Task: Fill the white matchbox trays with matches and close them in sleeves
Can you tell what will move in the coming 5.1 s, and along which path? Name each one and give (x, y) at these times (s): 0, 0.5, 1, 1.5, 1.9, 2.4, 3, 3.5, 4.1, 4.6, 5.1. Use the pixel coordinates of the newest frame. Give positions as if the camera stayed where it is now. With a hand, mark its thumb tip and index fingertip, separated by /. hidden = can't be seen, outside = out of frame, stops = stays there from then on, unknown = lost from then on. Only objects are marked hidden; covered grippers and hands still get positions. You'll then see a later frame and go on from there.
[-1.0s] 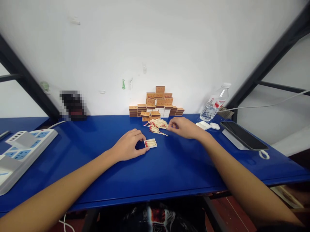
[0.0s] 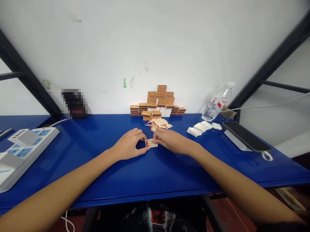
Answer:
pinch of red-tipped matches: hidden hidden hidden hidden (157, 132) (156, 135) (151, 140) hidden hidden hidden hidden
pinch of red-tipped matches: hidden hidden hidden hidden hidden hidden hidden hidden (155, 131) (151, 141) (151, 142)
right hand: (155, 141)/(156, 142) (156, 131)/(158, 134) (166, 129)/(168, 132) (156, 135)/(158, 137) (159, 133)/(161, 135) (161, 134)/(163, 136) (155, 138)/(155, 140) (158, 130)/(159, 131) (157, 131)/(159, 132) (155, 142)/(155, 143) (154, 140)/(155, 141)

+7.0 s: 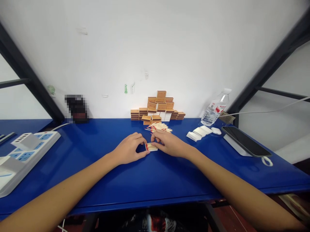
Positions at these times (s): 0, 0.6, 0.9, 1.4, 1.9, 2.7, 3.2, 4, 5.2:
white matchbox tray: (151, 148) (151, 144) (151, 146) (148, 134) (148, 134) (145, 131) (145, 143) hidden hidden
orange matchbox sleeve: (182, 113) (180, 111) (179, 111) (158, 127) (157, 130) (153, 127) (147, 137) (150, 132) (144, 109)
left hand: (149, 152)/(146, 147) (149, 149)/(147, 145) (149, 150)/(146, 145) (146, 140)/(144, 135) (145, 139)/(144, 132) (144, 137)/(142, 130) (148, 150)/(146, 131) (148, 138)/(148, 131) (136, 128)/(134, 129)
right hand: (153, 144)/(153, 144) (177, 110)/(180, 115) (176, 109)/(179, 112) (161, 124)/(164, 130) (158, 127)/(162, 134) (156, 129)/(154, 124) (151, 134)/(144, 135) (152, 136)/(147, 136) (190, 138)/(195, 136)

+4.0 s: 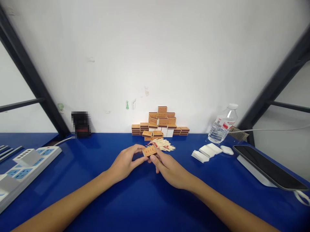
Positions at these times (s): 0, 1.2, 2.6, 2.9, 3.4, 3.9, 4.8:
orange matchbox sleeve: (149, 151) (145, 124) stops
white matchbox tray: (199, 157) (201, 156) (148, 167) stops
pinch of red-tipped matches: hidden hidden hidden (168, 149) (168, 148) (150, 167) (148, 167)
left hand: (147, 158)/(147, 149) (134, 145)/(133, 146) (146, 171)/(148, 162) (147, 173)/(148, 165) (147, 171)/(146, 164) (148, 174)/(146, 165) (148, 174)/(146, 165)
right hand: (151, 156)/(147, 154) (197, 158)/(202, 157) (171, 149)/(173, 148) (172, 148)/(174, 150) (171, 146)/(173, 149) (155, 167)/(155, 165) (156, 166)/(153, 167)

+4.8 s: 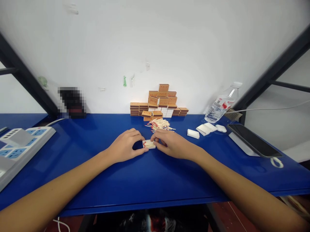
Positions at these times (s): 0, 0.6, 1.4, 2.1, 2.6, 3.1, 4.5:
pinch of red-tipped matches: hidden hidden hidden hidden hidden (166, 130) (151, 144)
right hand: (156, 143)/(153, 143) (154, 146)/(156, 148) (152, 147)/(149, 149) (154, 142)/(154, 145) (173, 134)/(174, 136) (168, 130)/(170, 131) (157, 144)/(156, 145)

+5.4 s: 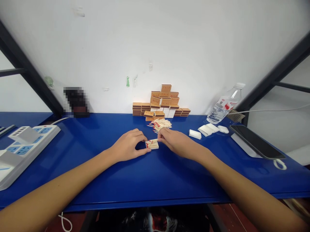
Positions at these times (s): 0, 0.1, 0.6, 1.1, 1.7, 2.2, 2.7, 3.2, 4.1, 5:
pinch of red-tipped matches: hidden hidden hidden hidden hidden hidden (163, 134) (151, 144) stops
right hand: (161, 139)/(161, 141) (163, 137)/(163, 140) (158, 144)/(158, 147) (153, 146)/(154, 147) (155, 146)/(156, 147) (169, 131)/(172, 132) (166, 133)/(168, 136) (152, 143)/(154, 146) stops

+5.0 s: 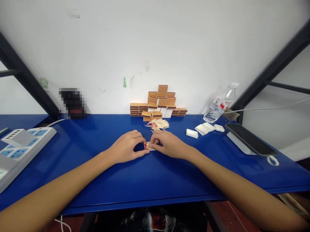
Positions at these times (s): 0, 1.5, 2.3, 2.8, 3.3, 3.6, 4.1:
pinch of red-tipped matches: hidden hidden (154, 131) (155, 135) (148, 144) stops
right hand: (150, 145)/(153, 146) (166, 129)/(170, 130) (155, 133)/(156, 133) (157, 134)/(158, 135) (151, 143)/(152, 144) (153, 143)/(154, 145) (152, 141)/(153, 142)

